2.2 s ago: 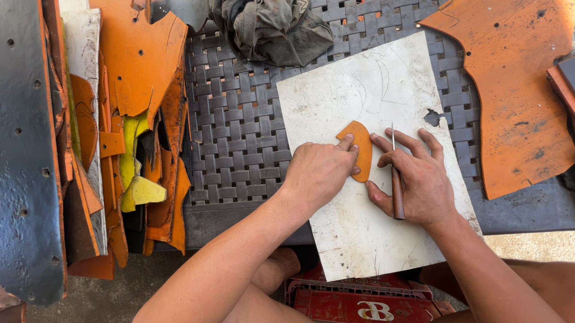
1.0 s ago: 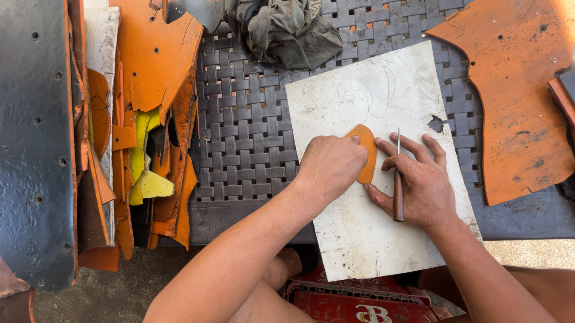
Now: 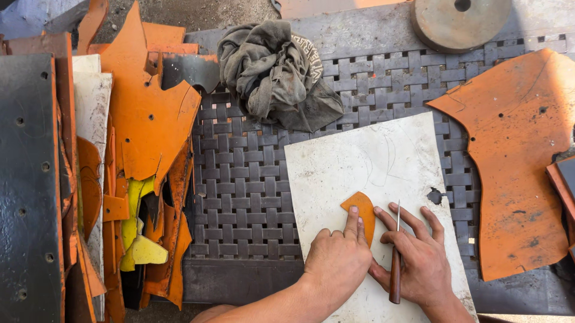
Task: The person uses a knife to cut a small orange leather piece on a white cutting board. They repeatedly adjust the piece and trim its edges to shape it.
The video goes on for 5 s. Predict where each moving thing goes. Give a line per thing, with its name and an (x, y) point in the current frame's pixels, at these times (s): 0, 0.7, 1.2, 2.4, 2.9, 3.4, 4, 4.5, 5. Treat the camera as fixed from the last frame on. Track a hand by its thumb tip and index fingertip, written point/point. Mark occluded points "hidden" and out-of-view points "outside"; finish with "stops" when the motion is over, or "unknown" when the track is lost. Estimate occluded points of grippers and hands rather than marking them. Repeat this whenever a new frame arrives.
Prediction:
small curved orange template piece: (362, 213) (363, 207) (363, 206) hidden (347, 196) (360, 223) (361, 222) (363, 230) (361, 216)
wooden-handled pointed knife tool: (396, 261) (396, 261) (396, 256) (373, 321) (494, 320) (375, 192) (370, 192) (333, 211) (370, 156)
left hand: (348, 255)/(356, 221) (361, 255)/(357, 252) (354, 257)/(348, 249) (357, 227)/(361, 229) (359, 231)/(367, 227) (381, 245)/(369, 226) (376, 246)/(366, 229) stops
right hand: (366, 261)/(384, 244) (372, 263)/(385, 246) (367, 263)/(385, 243) (353, 285)/(360, 280) (454, 262)/(446, 263) (342, 210)/(362, 225) (338, 218)/(363, 230) (324, 219)/(340, 216) (336, 164)/(349, 180)

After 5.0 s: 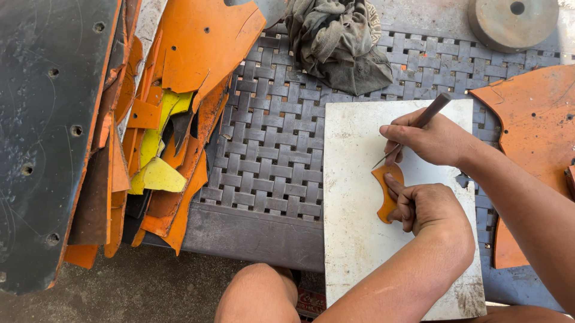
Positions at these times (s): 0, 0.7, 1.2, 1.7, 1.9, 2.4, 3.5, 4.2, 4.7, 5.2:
small curved orange template piece: (387, 190) (386, 188) (384, 197) (348, 202) (358, 223) (408, 186) (414, 178) (412, 180) (414, 177) (421, 175)
wooden-handled pointed knife tool: (415, 127) (408, 127) (505, 170) (471, 199) (489, 201) (436, 218) (443, 210) (445, 209) (439, 207) (487, 148)
white sheet board: (402, 206) (402, 206) (402, 206) (399, 195) (392, 191) stops
left hand: (398, 216)/(389, 203) (399, 218)/(390, 207) (383, 249)/(373, 231) (337, 225)/(331, 190) (335, 204)/(347, 189) (410, 214)/(409, 181) (409, 201)/(406, 171) (377, 188)/(405, 171) (404, 196)/(406, 168) (391, 193)/(400, 178)
right hand: (380, 129)/(386, 151) (374, 131)/(386, 152) (474, 167)/(499, 164) (453, 189)/(484, 184) (472, 186)/(479, 188) (408, 228)/(417, 175) (413, 218)/(417, 174) (416, 218)/(418, 175) (414, 216)/(420, 175) (469, 124)/(441, 139)

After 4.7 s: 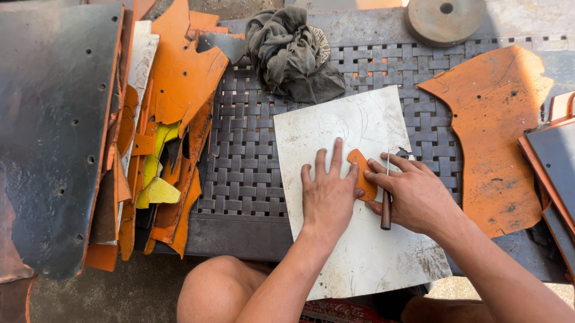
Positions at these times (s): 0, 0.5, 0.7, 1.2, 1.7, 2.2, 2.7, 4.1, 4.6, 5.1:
small curved orange template piece: (363, 175) (369, 173) (367, 173) (366, 172) (360, 162) hidden hidden (358, 189) (356, 176) (356, 174)
wooden-handled pointed knife tool: (386, 197) (413, 143) (407, 144) (408, 171) (425, 229) (393, 226) (489, 197) (334, 167) (355, 121) (379, 114)
left hand: (355, 191)/(356, 169) (345, 190)/(355, 178) (344, 189)/(351, 181) (346, 189)/(349, 186) (351, 188)/(352, 193) (363, 189)/(363, 185) (360, 188)/(362, 188) (374, 189)/(382, 189) (367, 187)/(370, 191) (368, 192)/(366, 182)
right hand: (366, 207)/(369, 173) (393, 126)/(379, 141) (383, 132)/(373, 147) (385, 157)/(383, 172) (402, 203)/(383, 208) (371, 198)/(362, 212) (454, 163)/(435, 176) (321, 161)/(339, 163) (329, 129)/(342, 146) (356, 115)/(365, 135)

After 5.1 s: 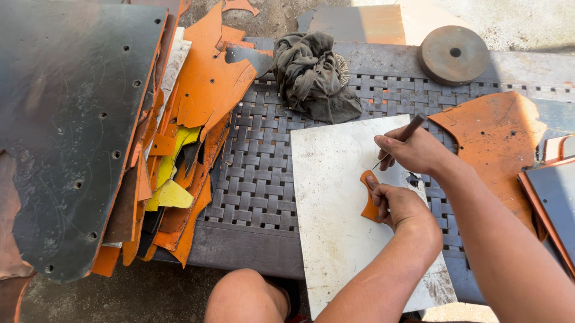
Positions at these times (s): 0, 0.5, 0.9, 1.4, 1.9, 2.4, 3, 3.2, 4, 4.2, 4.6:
small curved orange template piece: (370, 195) (347, 221) (314, 220) (326, 217) (383, 202) (395, 195) stops
wooden-handled pointed knife tool: (400, 139) (429, 226) (363, 276) (428, 170) (424, 251) (419, 244) stops
left hand: (383, 214)/(380, 203) (328, 248)/(324, 215) (314, 250)/(298, 223) (308, 233)/(312, 218) (375, 223)/(370, 195) (394, 222)/(383, 190) (393, 220)/(388, 191) (393, 220)/(388, 191) (394, 220)/(388, 191) (381, 211)/(388, 190) (368, 207)/(387, 191)
right hand: (378, 138)/(383, 157) (419, 217)/(430, 212) (350, 253)/(344, 228) (423, 158)/(432, 137) (401, 238)/(413, 209) (396, 230)/(406, 204) stops

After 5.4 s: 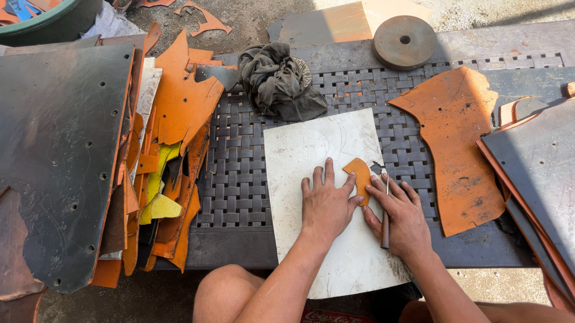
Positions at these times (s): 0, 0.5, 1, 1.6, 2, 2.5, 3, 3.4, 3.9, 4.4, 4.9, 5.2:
small curved orange template piece: (360, 179) (361, 176) (362, 175) (362, 175) (359, 159) (351, 162) (344, 164) (358, 188) (358, 190) (355, 187) stops
wooden-handled pointed knife tool: (385, 219) (424, 169) (393, 132) (400, 193) (400, 242) (364, 249) (483, 194) (364, 154) (357, 154) (342, 146) (359, 132) (356, 133)
left hand: (359, 198)/(354, 177) (351, 196)/(356, 179) (344, 197)/(357, 177) (347, 195)/(357, 178) (356, 187)/(359, 188) (364, 185)/(367, 185) (366, 193)/(369, 188) (377, 197)/(374, 191) (374, 197)/(379, 199) (367, 196)/(367, 189) (361, 198)/(360, 187) (359, 196)/(359, 188)
right hand: (364, 209)/(368, 186) (400, 152)/(387, 154) (369, 129)/(368, 146) (383, 174)/(381, 186) (381, 218)/(375, 215) (354, 230)/(354, 223) (456, 165)/(443, 162) (340, 162)/(361, 171) (338, 172)/(359, 178) (320, 157)/(340, 158) (336, 138)/(347, 153) (334, 139)/(344, 154)

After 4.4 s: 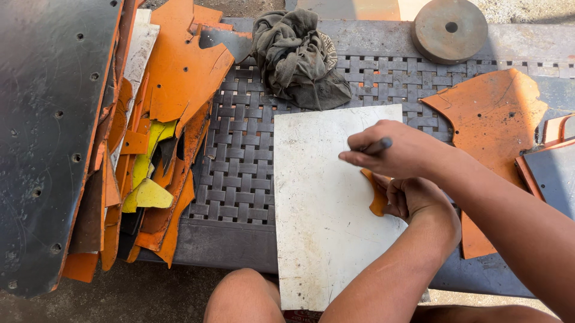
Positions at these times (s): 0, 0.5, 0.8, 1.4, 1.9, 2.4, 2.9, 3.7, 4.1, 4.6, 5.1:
small curved orange template piece: (377, 193) (379, 190) (378, 191) (370, 191) (318, 260) (309, 258) (306, 248) outside (341, 294) (305, 261) (302, 253)
wooden-handled pointed knife tool: (375, 148) (394, 132) (392, 133) (539, 198) (467, 239) (365, 302) (372, 281) (326, 150) (360, 160) (358, 268) (327, 277)
white sheet board: (346, 205) (346, 205) (346, 205) (346, 205) (346, 205) (354, 205) (354, 195) (363, 190) (363, 189) (360, 197) (360, 194)
left hand: (390, 206)/(390, 196) (384, 207)/(382, 194) (381, 205)/(381, 195) (388, 239)/(378, 226) (321, 307)/(314, 304) (310, 286)/(286, 266) (302, 279)/(289, 253) (337, 314)/(324, 313) (316, 299)/(318, 293) (283, 268)/(311, 238) (289, 274)/(299, 243)
right hand: (347, 158)/(370, 161) (366, 136)/(375, 154) (363, 137)/(372, 155) (475, 184)/(481, 178) (441, 238)/(441, 227) outside/(351, 247) (356, 322)/(367, 238) (290, 175)/(329, 151) (332, 167)/(360, 155) (331, 269)/(333, 242) (305, 287)/(306, 247)

